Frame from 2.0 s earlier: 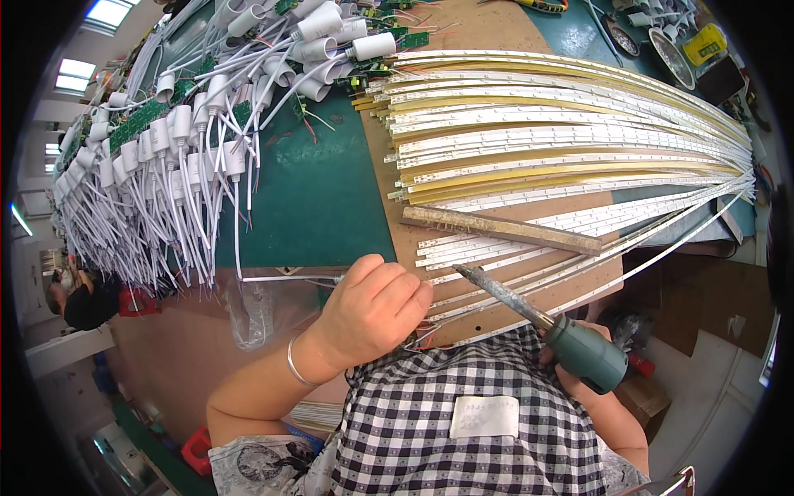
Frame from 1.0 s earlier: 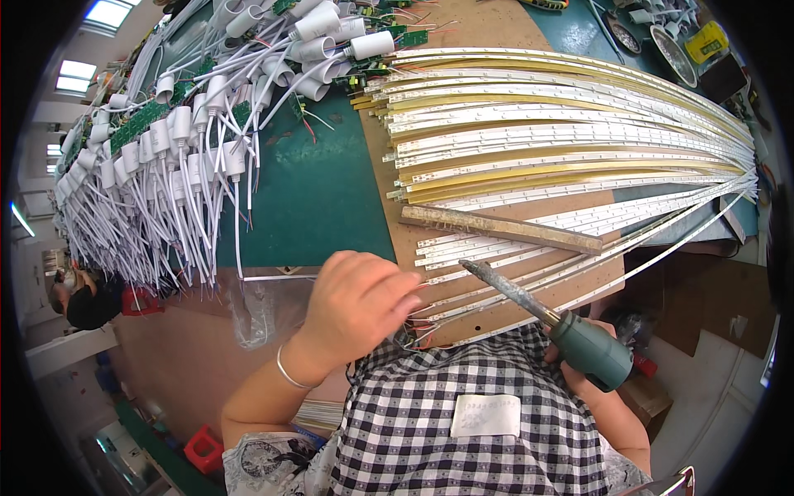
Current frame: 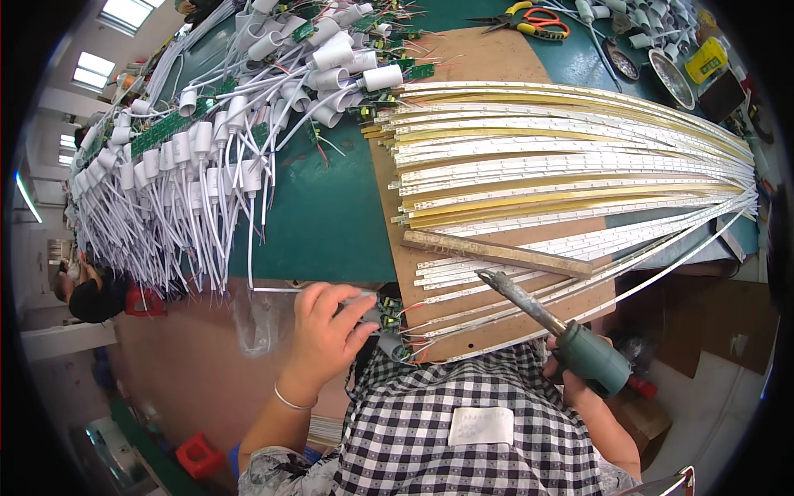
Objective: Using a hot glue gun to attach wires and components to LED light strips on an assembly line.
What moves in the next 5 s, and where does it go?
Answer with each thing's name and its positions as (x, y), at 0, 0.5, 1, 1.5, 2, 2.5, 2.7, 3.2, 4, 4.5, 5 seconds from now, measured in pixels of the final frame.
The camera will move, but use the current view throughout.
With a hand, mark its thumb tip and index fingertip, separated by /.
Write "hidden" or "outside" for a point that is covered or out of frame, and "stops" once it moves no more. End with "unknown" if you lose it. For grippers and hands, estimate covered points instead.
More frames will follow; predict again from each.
green soldering gun: (589, 357) (593, 356) (604, 354) (612, 339) (612, 350) (603, 348) (598, 347) (588, 351) (581, 355) (575, 359) (569, 358)
white socket with cable and circuit board: hidden hidden hidden hidden hidden (299, 148) (329, 230) stops
left hand: (371, 324)/(366, 302) (430, 345)/(427, 302) (422, 319)/(412, 269) (352, 314)/(346, 286) (313, 152)/(333, 139) (349, 205)/(351, 207) (401, 285)/(401, 284) (405, 276)/(404, 273) (408, 292)/(404, 291) stops
right hand: (558, 361)/(552, 355) (564, 364)/(554, 357) (576, 370)/(562, 343) (583, 360)/(571, 323) (582, 369)/(570, 334) (574, 368)/(563, 332) (568, 367)/(555, 330) (557, 367)/(552, 335) (541, 373)/(548, 339) (539, 373)/(549, 339) (533, 372)/(540, 343)

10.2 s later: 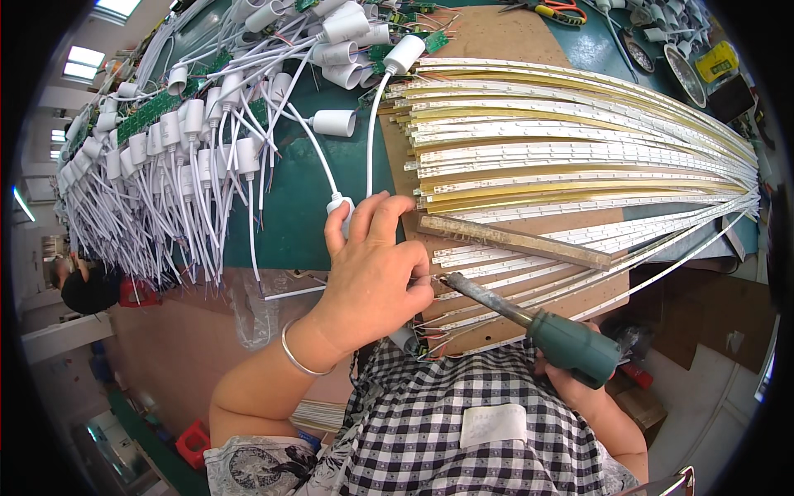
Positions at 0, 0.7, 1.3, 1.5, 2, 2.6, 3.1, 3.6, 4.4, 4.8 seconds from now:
green soldering gun: (572, 346) (583, 344) (555, 266) stops
left hand: (414, 282)/(409, 282) (416, 283)/(409, 282) (414, 284)/(409, 281) (414, 284)/(409, 282) (415, 284)/(410, 281) (411, 284)/(410, 280) (380, 293)/(387, 258) (395, 264)/(386, 255) (408, 295)/(405, 290) (420, 289)/(422, 281)
right hand: (541, 362)/(546, 332) (545, 360)/(551, 328) (513, 317)/(529, 203) (509, 315)/(531, 208) (509, 319)/(528, 215) (495, 318)/(511, 226) (505, 317)/(523, 220) (500, 314)/(510, 233) (503, 317)/(523, 220) (501, 316)/(517, 224)

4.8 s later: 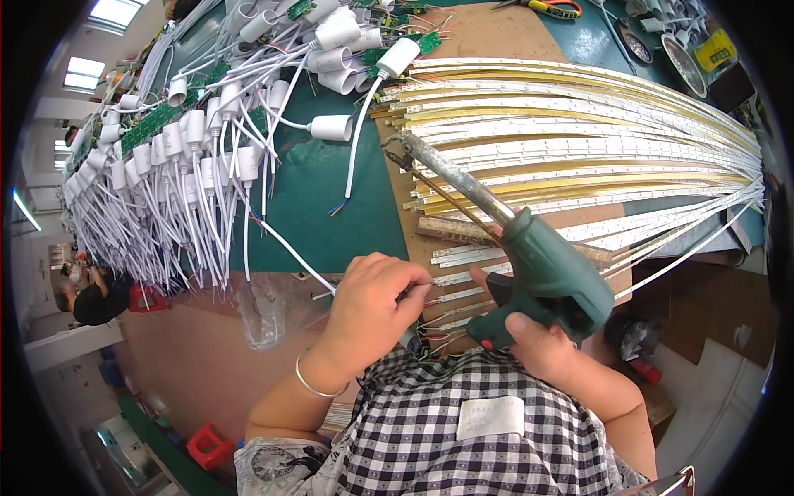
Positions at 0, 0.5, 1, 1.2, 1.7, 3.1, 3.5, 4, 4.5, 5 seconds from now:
green soldering gun: (552, 268) (550, 268) (551, 268) (553, 269) (553, 268) (581, 347) (593, 347) (593, 345) (598, 343) (604, 337)
left hand: (421, 289)/(423, 281) (423, 289)/(422, 278) (423, 292)/(421, 286) (424, 288)/(422, 283) (420, 287)/(419, 278) (421, 284)/(421, 278) (420, 285)/(421, 278) (419, 285)/(421, 279) (419, 285)/(419, 279) (343, 307)/(358, 291)
right hand: (500, 315)/(515, 222) (496, 317)/(509, 228) (498, 317)/(502, 237) (499, 319)/(501, 244) (497, 322)/(511, 236) (545, 368)/(562, 330) (552, 370)/(567, 328) (551, 369)/(558, 327) (561, 366)/(560, 328) (572, 368)/(556, 324)

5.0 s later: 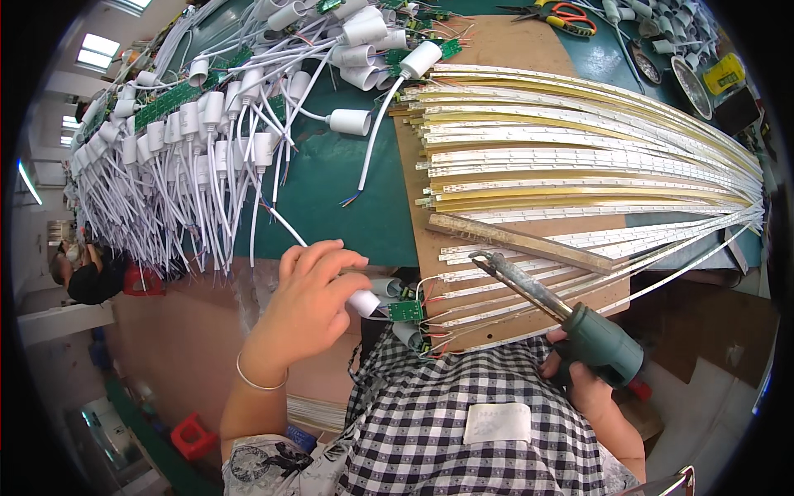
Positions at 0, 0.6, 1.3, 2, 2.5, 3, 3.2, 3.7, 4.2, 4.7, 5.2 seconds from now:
green soldering gun: (602, 342) (607, 337) (607, 334) (615, 334) (626, 325) (619, 331) (616, 333) (610, 335) (602, 335) (600, 339) (596, 355)
white socket with cable and circuit board: (363, 301) (389, 322) stops
white socket with cable and circuit board: (421, 60) (421, 60) (421, 60) (418, 55) (364, 130) (315, 187) (299, 208) (300, 216) (326, 256) stops
left hand: (345, 300)/(362, 285) (372, 334)/(364, 302) (374, 304)/(372, 284) (378, 162)/(356, 159) (287, 224)/(284, 220) (366, 193)/(357, 160) (389, 178)/(384, 157) (389, 202)/(384, 199) (423, 268)/(420, 261) (430, 266)/(427, 266) (422, 262)/(419, 260)
right hand: (569, 370)/(554, 328) (577, 362)/(562, 323) (578, 359)/(562, 325) (589, 358)/(569, 320) (598, 353)/(578, 315) (590, 356)/(569, 318) (586, 359)/(566, 320) (579, 361)/(564, 322) (573, 359)/(553, 321) (569, 366)/(553, 325) (558, 372)/(574, 331)

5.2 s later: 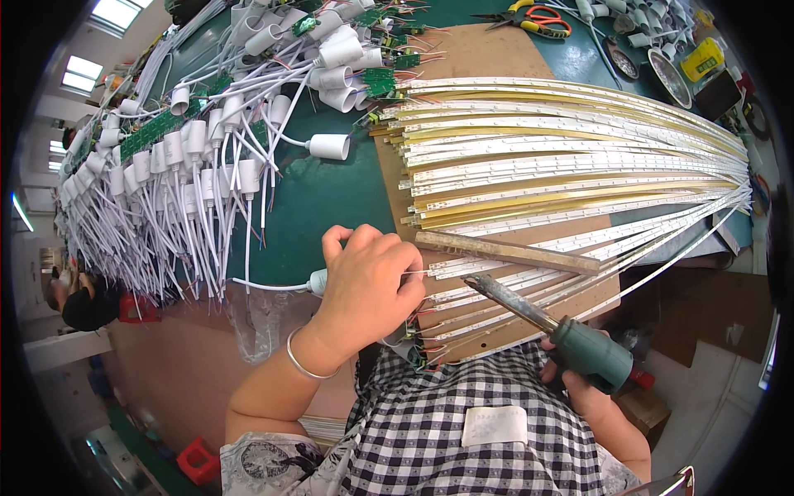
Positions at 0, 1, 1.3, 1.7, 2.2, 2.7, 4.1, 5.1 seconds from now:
green soldering gun: (591, 353) (566, 343) (565, 340) (563, 353) (559, 351) (560, 353) (584, 351) (567, 348)
right hand: (554, 373)/(567, 331) (528, 365)/(543, 327) (528, 365)/(542, 327) (533, 361)/(534, 343) (535, 357)/(534, 337) (532, 361)/(527, 342) (547, 370)/(550, 335) (529, 368)/(544, 329)

